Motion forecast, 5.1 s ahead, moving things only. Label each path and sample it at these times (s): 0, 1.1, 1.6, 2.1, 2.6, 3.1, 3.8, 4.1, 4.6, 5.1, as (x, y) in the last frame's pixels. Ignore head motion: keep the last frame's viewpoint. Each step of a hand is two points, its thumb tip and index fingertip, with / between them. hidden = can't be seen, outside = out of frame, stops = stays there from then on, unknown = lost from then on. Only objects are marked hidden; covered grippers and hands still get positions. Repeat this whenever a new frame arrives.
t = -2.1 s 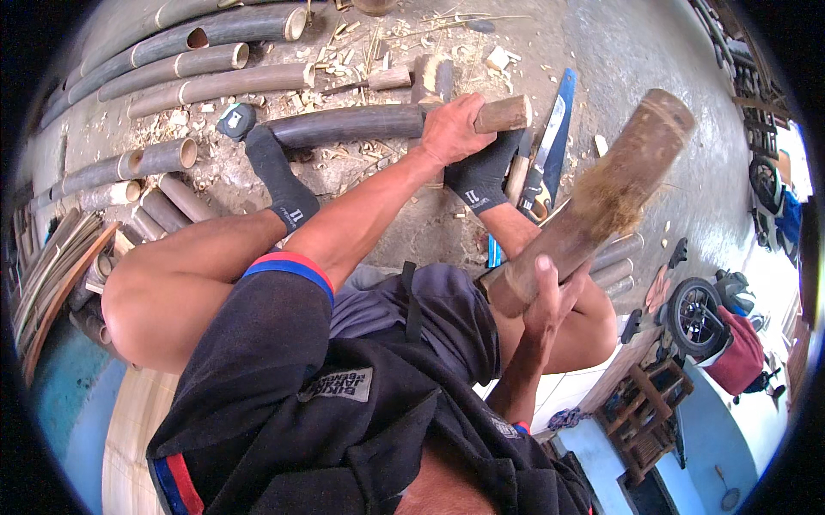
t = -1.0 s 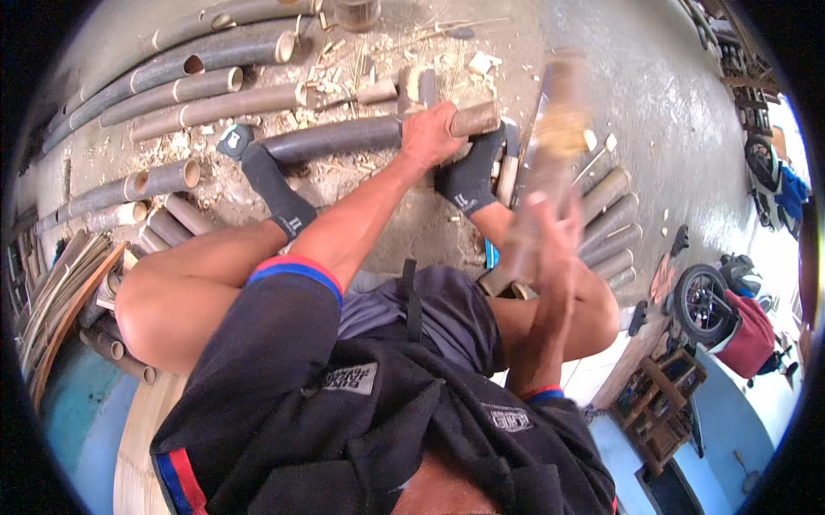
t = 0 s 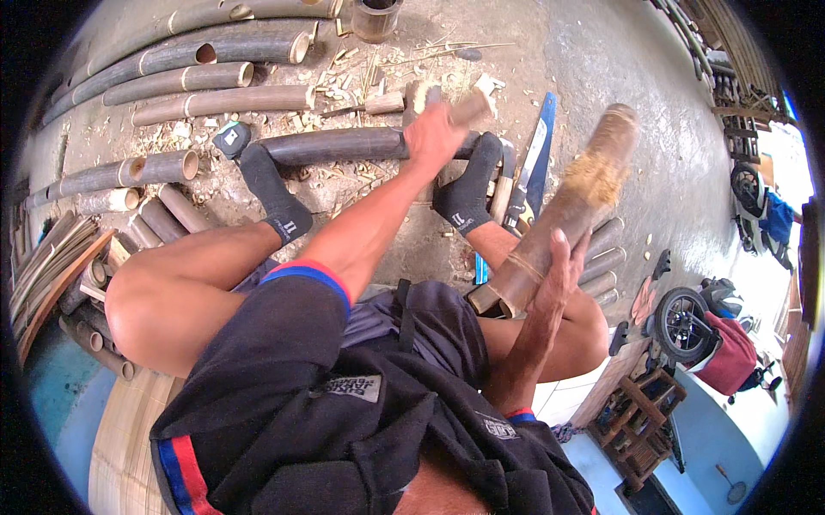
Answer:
frayed bamboo mallet: (574, 206) (449, 193) (394, 125) (159, 109) (110, 104) (88, 99) (531, 120) (563, 212) (539, 204) (509, 185)
wooden-handled chisel: (454, 116) (317, 134) (323, 136) (323, 135) (326, 135) (337, 137) (478, 160) (473, 173) (460, 146) outside
left hand: (459, 122)/(444, 113) (325, 113)/(329, 118) (335, 119)/(335, 125) (346, 123)/(349, 134) (349, 125)/(346, 123) (351, 125)/(352, 122) (492, 171)/(484, 149) (482, 188)/(483, 160) (472, 154)/(465, 132) outside
right hand: (552, 233)/(577, 213) (436, 247)/(472, 200) (397, 205)/(443, 116) (252, 128)/(203, 70) (172, 118)/(131, 56) (134, 152)/(101, 67) (482, 212)/(558, 134) (518, 264)/(551, 230) (500, 254)/(535, 224) (481, 231)/(509, 207)

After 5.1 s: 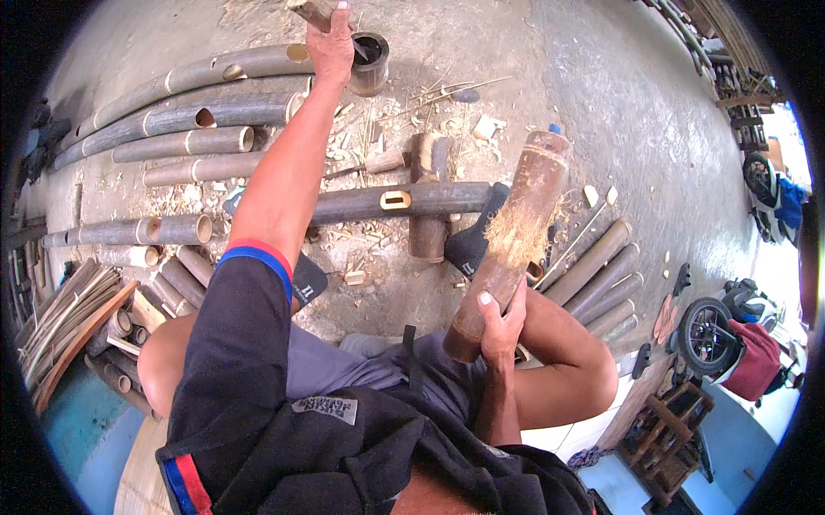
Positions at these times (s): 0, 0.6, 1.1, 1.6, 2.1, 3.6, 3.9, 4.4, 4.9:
frayed bamboo mallet: (512, 242) (555, 259) (522, 283) (524, 269) (522, 256) (521, 258) (431, 239) (323, 211) (272, 215)
wooden-handled chisel: (329, 26) (446, 142) (458, 219) (455, 208) (458, 205) (351, 151) (328, 194) (332, 208) (332, 207)
left hand: (344, 8)/(338, 15) (471, 153)/(459, 123) (473, 233)/(466, 209) (472, 226)/(463, 202) (474, 222)/(466, 199) (384, 151)/(365, 137) (331, 176)/(332, 175) (345, 186)/(346, 190) (343, 188)/(350, 190)
right hand: (483, 294)/(514, 262) (482, 312)/(519, 275) (474, 334)/(505, 300) (473, 310)/(527, 288) (493, 287)/(536, 268) (495, 285)/(529, 250) (426, 284)/(467, 217) (390, 241)/(346, 178) (346, 234)/(287, 183)

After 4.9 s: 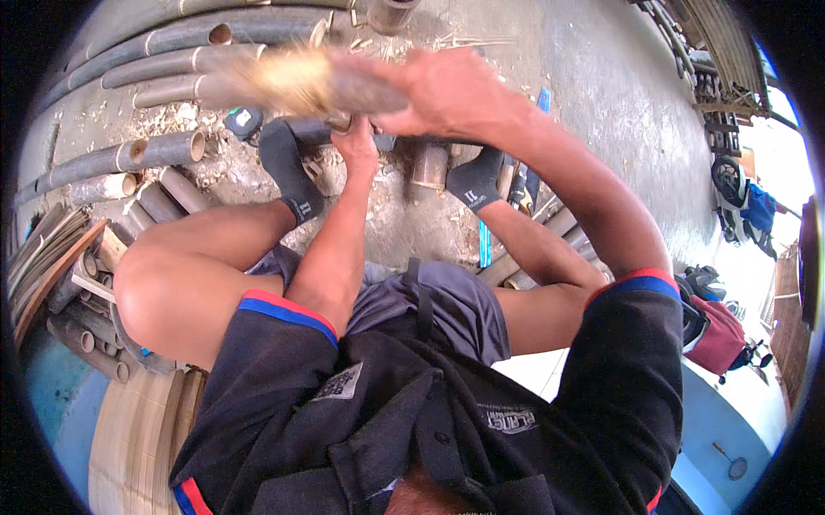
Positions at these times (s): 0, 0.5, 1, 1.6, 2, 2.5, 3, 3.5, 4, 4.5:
frayed bamboo mallet: (329, 84) (370, 70) (547, 174) (531, 171) (515, 166) (509, 171) (450, 89) (450, 157) (425, 212) (425, 212)
wooden-handled chisel: (346, 122) (364, 124) (467, 128) (466, 132) (460, 130) (449, 130) (348, 113) (299, 95) (486, 112) (419, 22)
left hand: (360, 104)/(365, 108) (400, 115)/(387, 111) (481, 142)/(473, 114) (478, 144)/(466, 126) (470, 142)/(459, 122) (458, 137)/(449, 115) (362, 101)/(362, 107) (311, 77)/(317, 84) (503, 125)/(488, 79) (372, 150)/(365, 109)
right hand: (393, 117)/(347, 60) (431, 125)/(410, 54) (527, 218)/(561, 187) (524, 199)/(552, 177) (510, 190)/(535, 167) (504, 188)/(527, 164) (439, 131)/(474, 59) (459, 213)/(485, 159) (482, 125)/(450, 117) (408, 24)/(412, 28)

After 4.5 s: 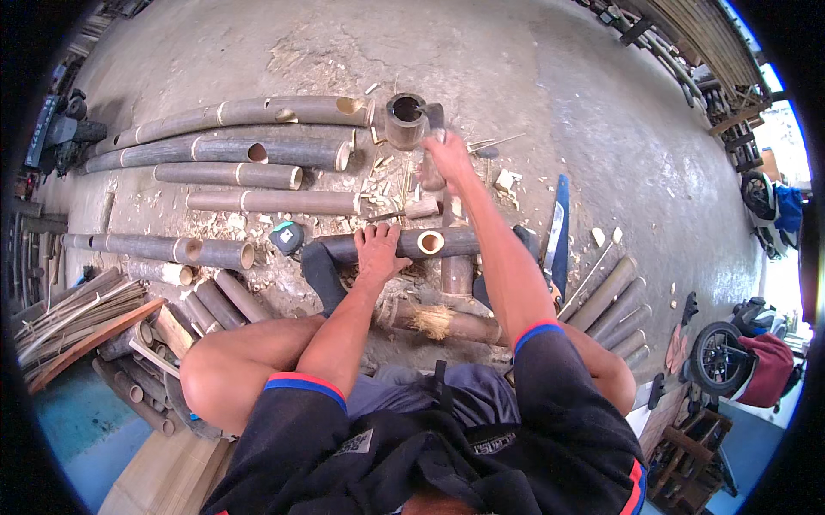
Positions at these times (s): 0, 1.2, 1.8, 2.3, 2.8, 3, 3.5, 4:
wooden-handled chisel: (434, 139) (428, 285) (465, 245) (433, 276) (426, 274) (402, 261) (402, 258) (454, 267)
dark bamboo pole with carved hole: (412, 243) (420, 242) (423, 243) (423, 244) (420, 243) (438, 243) (439, 240) (423, 240)
left hand: (407, 264)/(398, 226) (430, 262)/(414, 233) (447, 251)/(419, 230) (430, 258)/(413, 230) (426, 260)/(413, 230) (419, 253)/(411, 229) (418, 249)/(412, 230) (439, 250)/(410, 233)
right hand: (425, 144)/(430, 145) (414, 280)/(420, 276) (465, 261)/(464, 252) (421, 281)/(425, 279) (418, 279)/(422, 280) (402, 245)/(403, 249) (405, 235)/(405, 239) (444, 278)/(452, 278)

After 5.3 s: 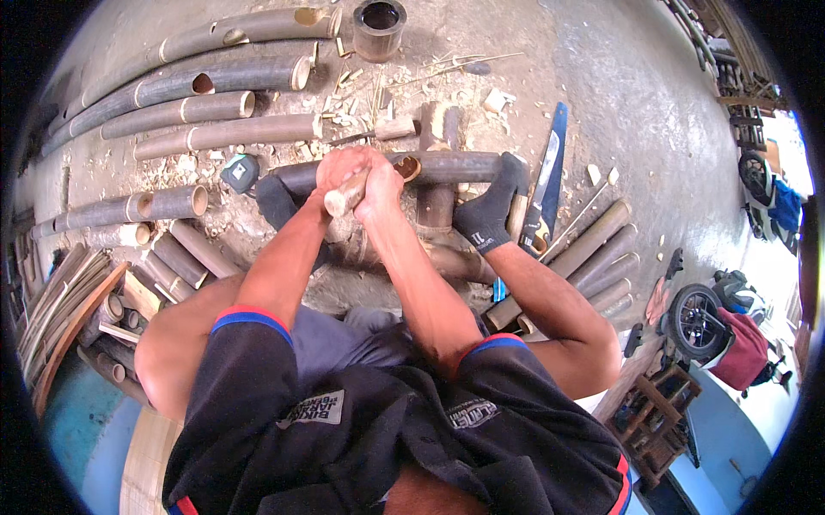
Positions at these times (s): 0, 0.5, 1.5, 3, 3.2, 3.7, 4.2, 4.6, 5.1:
wooden-handled chisel: (357, 191) (431, 202) (425, 123) (374, 144) (407, 127) (443, 127) (341, 181) (392, 120) (452, 136)
dark bamboo pole with carved hole: (405, 167) (368, 158) stops
left hand: (370, 166)/(367, 167) (433, 131)/(423, 117) (410, 93)/(433, 131) (346, 141)/(380, 137) (386, 102)/(416, 126) (447, 108)/(436, 146) (373, 169)/(360, 161) (372, 107)/(409, 124) (455, 124)/(447, 143)
right hand: (368, 151)/(364, 160) (410, 197)/(422, 182) (403, 77)/(413, 80) (319, 140)/(320, 130) (374, 89)/(382, 84) (462, 90)/(473, 91) (310, 183)/(309, 160) (343, 103)/(344, 96) (451, 92)/(454, 87)

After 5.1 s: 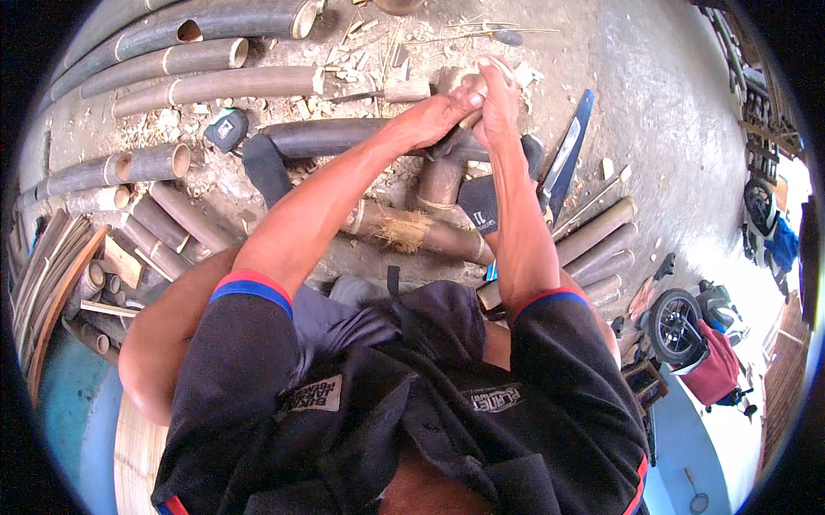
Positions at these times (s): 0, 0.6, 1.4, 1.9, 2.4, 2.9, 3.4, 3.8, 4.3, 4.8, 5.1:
wooden-handled chisel: (470, 109) (421, 92) (465, 112) (417, 87) (380, 108) (465, 178) (401, 175) (437, 174) (453, 145) (376, 181) (407, 184)
dark bamboo pole with carved hole: (367, 135) (367, 135) (367, 135) (367, 135) (367, 135) (367, 135) (397, 137) stops
left hand: (479, 100)/(462, 114) (424, 70)/(416, 107) (469, 93)/(450, 137) (426, 79)/(420, 103) (381, 127)/(400, 119) (458, 100)/(448, 77) (417, 163)/(392, 116) (435, 155)/(391, 118) (414, 158)/(390, 114) (387, 153)/(376, 116) (394, 159)/(391, 115)
right hand: (478, 62)/(481, 55) (415, 38)/(412, 40) (479, 62)/(480, 65) (414, 35)/(410, 40) (345, 101)/(351, 75) (446, 187)/(459, 177) (382, 178)/(390, 173) (421, 188)/(427, 184) (449, 165)/(453, 157) (372, 162)/(374, 166) (396, 200)/(410, 190)

